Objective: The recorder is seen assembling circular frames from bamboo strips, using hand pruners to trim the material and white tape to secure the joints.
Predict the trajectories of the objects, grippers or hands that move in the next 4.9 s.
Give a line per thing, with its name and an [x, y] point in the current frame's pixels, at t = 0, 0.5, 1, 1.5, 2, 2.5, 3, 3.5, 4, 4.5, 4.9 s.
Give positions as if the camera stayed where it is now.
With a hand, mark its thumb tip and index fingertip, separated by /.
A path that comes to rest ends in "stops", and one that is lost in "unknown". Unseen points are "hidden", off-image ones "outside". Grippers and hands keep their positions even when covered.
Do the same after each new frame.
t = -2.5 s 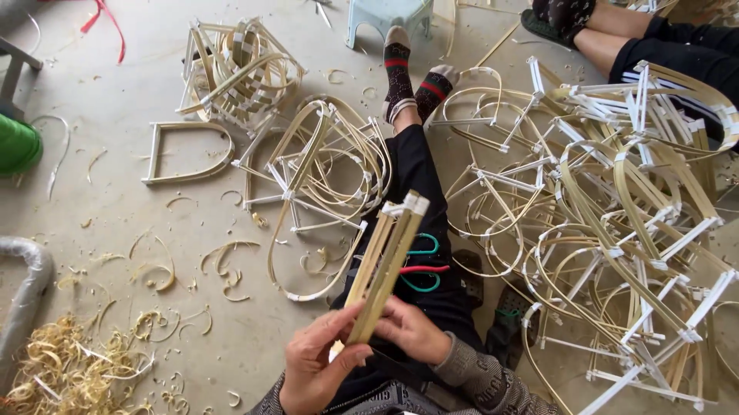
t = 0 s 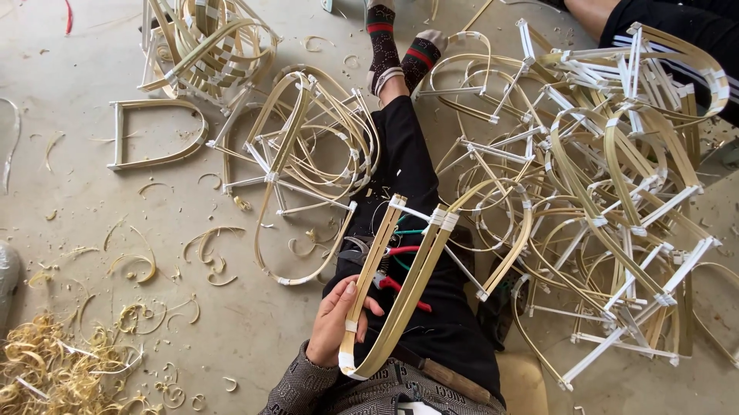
U-shaped bamboo frame with white taped crossbar: [395, 286] [383, 282] [376, 285] [328, 251] [348, 260] [422, 286] [501, 346] [456, 335] [422, 304] [450, 337] [444, 324]
dark gray and green cloth: [490, 314] [490, 314] [490, 314] [490, 314] [517, 315] [567, 334] [447, 300] [457, 287] [431, 338] [426, 286] [408, 294]
left hand: [349, 282]/[369, 276] [346, 284]/[364, 275] [349, 286]/[366, 278] [337, 286]/[349, 281] [363, 293]/[376, 289] [387, 299]/[400, 296] [401, 317]/[419, 310] [395, 324]/[413, 318] [388, 320]/[405, 320] [385, 314]/[399, 317] [380, 314]/[400, 308]

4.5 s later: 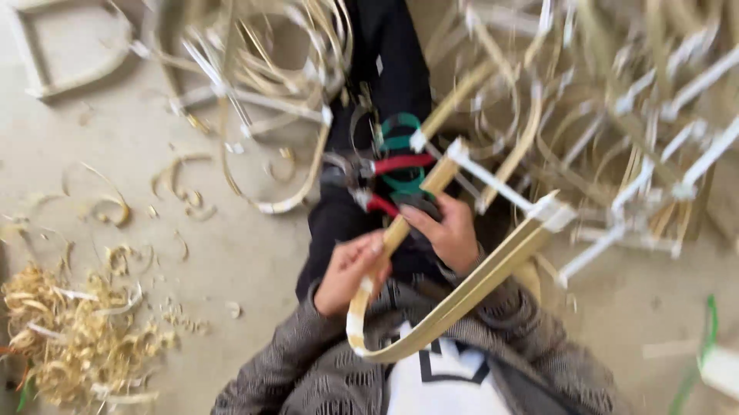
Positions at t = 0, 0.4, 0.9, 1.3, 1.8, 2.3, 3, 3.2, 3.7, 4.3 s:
U-shaped bamboo frame with white taped crossbar: [450, 259] [443, 247] [458, 250] [423, 202] [429, 212] hidden hidden hidden hidden hidden
U-shaped bamboo frame with white taped crossbar: [483, 124] [483, 124] [483, 124] [483, 124] [483, 124] [483, 124] [476, 202] [450, 237] [386, 314] [335, 173]
dark gray and green cloth: [420, 207] [401, 219] [473, 203] [522, 322] [519, 324] [513, 327] stops
left hand: [377, 245]/[395, 244] [372, 246]/[394, 234] [389, 243]/[409, 231] [346, 215]/[362, 200] [365, 239]/[364, 209] [366, 241]/[358, 204] [353, 233]/[347, 201] [341, 222]/[345, 197] [335, 266]/[350, 265] [312, 214]/[330, 201]
right hand: [409, 211]/[407, 201] [398, 221]/[394, 211] [476, 194]/[469, 189] [516, 319]/[523, 311] [488, 247]/[469, 237] [562, 176]/[557, 175] [494, 221]/[481, 214] [478, 240]/[459, 232] [434, 250]/[419, 253] [426, 184]/[429, 159]

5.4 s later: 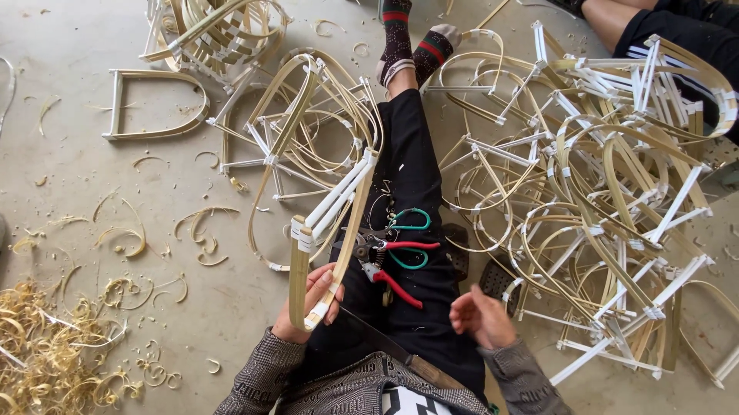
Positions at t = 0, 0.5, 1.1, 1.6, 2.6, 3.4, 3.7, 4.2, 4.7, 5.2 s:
U-shaped bamboo frame with white taped crossbar: [331, 240] [352, 251] [359, 251] [362, 255] [361, 251] [370, 287] [373, 287] [371, 287] [371, 285] [409, 340]
red-handled pruning shears: [383, 258] [392, 266] [395, 258] [414, 203] [405, 182] [405, 182] [405, 182] [405, 182] [405, 182] hidden
wooden-handled knife: [410, 361] [410, 361] [410, 361] [410, 361] [407, 320] [389, 336] [385, 352] [391, 347] [389, 351] [390, 374]
left hand: [327, 273]/[341, 266] [325, 279]/[341, 273] [323, 283]/[340, 273] [324, 281]/[341, 272] [325, 285]/[339, 277] [344, 328]/[356, 328] [347, 321]/[359, 320] [352, 321]/[365, 322] [354, 317]/[361, 328] [366, 343]/[381, 345]
right hand: [474, 288]/[456, 305] [431, 259]/[432, 244] [400, 279]/[389, 240] [423, 222]/[418, 198] [386, 294]/[377, 286] [378, 322]/[370, 308] [370, 329]/[366, 305] [376, 326]/[369, 311] [375, 329]/[368, 312] [383, 365]/[380, 339]

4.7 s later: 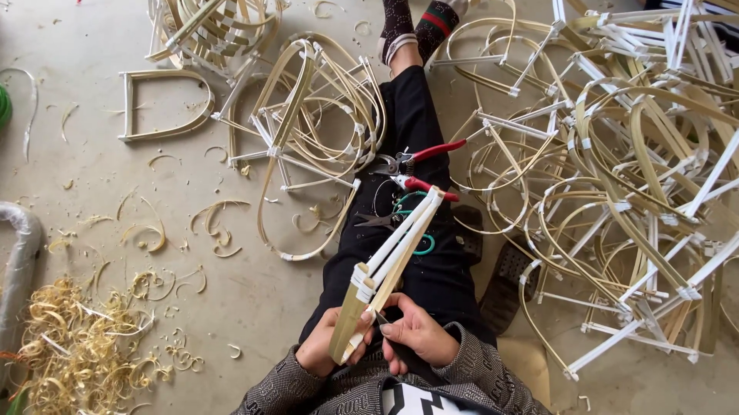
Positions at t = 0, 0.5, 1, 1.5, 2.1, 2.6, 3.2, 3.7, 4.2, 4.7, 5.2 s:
U-shaped bamboo frame with white taped crossbar: [381, 279] [423, 338] [423, 362] [439, 374] [425, 387] [406, 345] [421, 372] [461, 365] [425, 397] [471, 375] [428, 387]
wooden-handled knife: [401, 346] [403, 366] [397, 380] [410, 380] [397, 381] [400, 378] [404, 374] [407, 380] [411, 371] [407, 380] [414, 370]
left hand: [365, 312]/[373, 322] [378, 339]/[393, 339] [374, 362]/[389, 358] [369, 365]/[381, 368] [360, 380]/[372, 379] [364, 367]/[379, 370] [347, 394]/[359, 400] [370, 359]/[385, 357] [352, 386]/[367, 383] [372, 359]/[384, 355] [354, 379]/[370, 382]
right hand: [386, 324]/[380, 306] [396, 360]/[393, 332] [387, 374]/[388, 352] [399, 363]/[395, 340] [386, 377]/[376, 369] [401, 367]/[395, 349] [390, 373]/[386, 380] [392, 367]/[382, 353] [397, 370]/[393, 378] [391, 368]/[384, 346] [401, 364]/[393, 350]

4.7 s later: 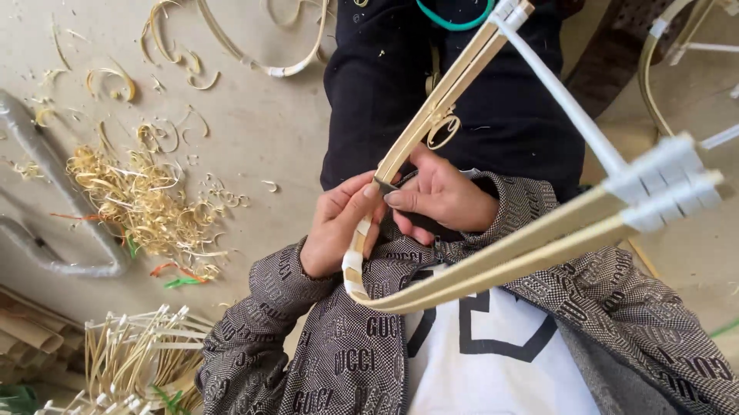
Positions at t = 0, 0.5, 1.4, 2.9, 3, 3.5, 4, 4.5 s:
U-shaped bamboo frame with white taped crossbar: [508, 179] [449, 201] [440, 217] [424, 227] [400, 239] [363, 282] [342, 296] [341, 263]
wooden-handled knife: [413, 212] [425, 191] [423, 189] [415, 208] [410, 209] [430, 227] [427, 230] hidden
left hand: [368, 190]/[387, 175] [352, 217]/[376, 209] [350, 220]/[375, 209] [369, 187]/[390, 178] [364, 199]/[386, 189] [343, 236]/[364, 233] [326, 246]/[349, 242] [320, 226]/[346, 223]
right hand: [393, 199]/[384, 166] [409, 183]/[399, 163] [412, 179]/[403, 166] [392, 199]/[398, 204] [391, 200]/[397, 202] [408, 202]/[393, 186] [403, 205]/[386, 211] [415, 204]/[397, 184]

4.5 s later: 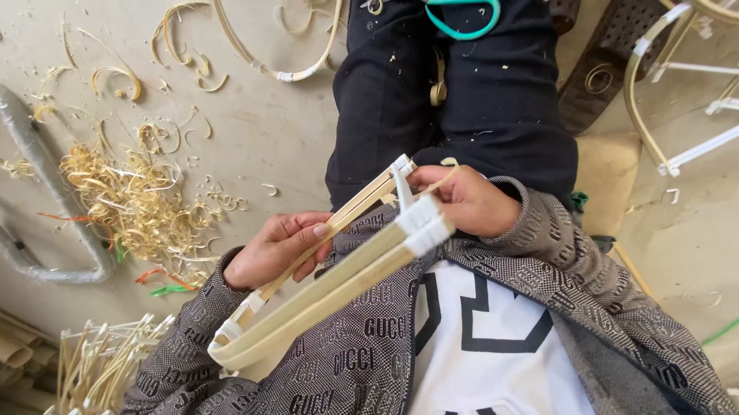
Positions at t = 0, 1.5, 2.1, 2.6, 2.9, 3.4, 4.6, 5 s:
U-shaped bamboo frame with white taped crossbar: [341, 265] [249, 51] [421, 52] [378, 31] [353, 27] [370, 156] [226, 50] [247, 37]
wooden-handled knife: hidden [408, 175] [408, 175] [408, 175] [408, 175] [408, 175] [411, 145] [409, 154]
left hand: [323, 228]/[347, 227] [218, 162]/[176, 118] [348, 232]/[345, 173] [340, 236]/[348, 198] [322, 243]/[349, 202] [195, 56]/[243, 36] [247, 117]/[264, 76] [269, 116]/[284, 77]
right hand: [416, 209]/[399, 190] [406, 116]/[377, 41] [428, 81]/[410, 24] [414, 46]/outside [394, 10]/outside [410, 75]/[397, 50] [388, 135]/[391, 111] [381, 161]/[376, 126]

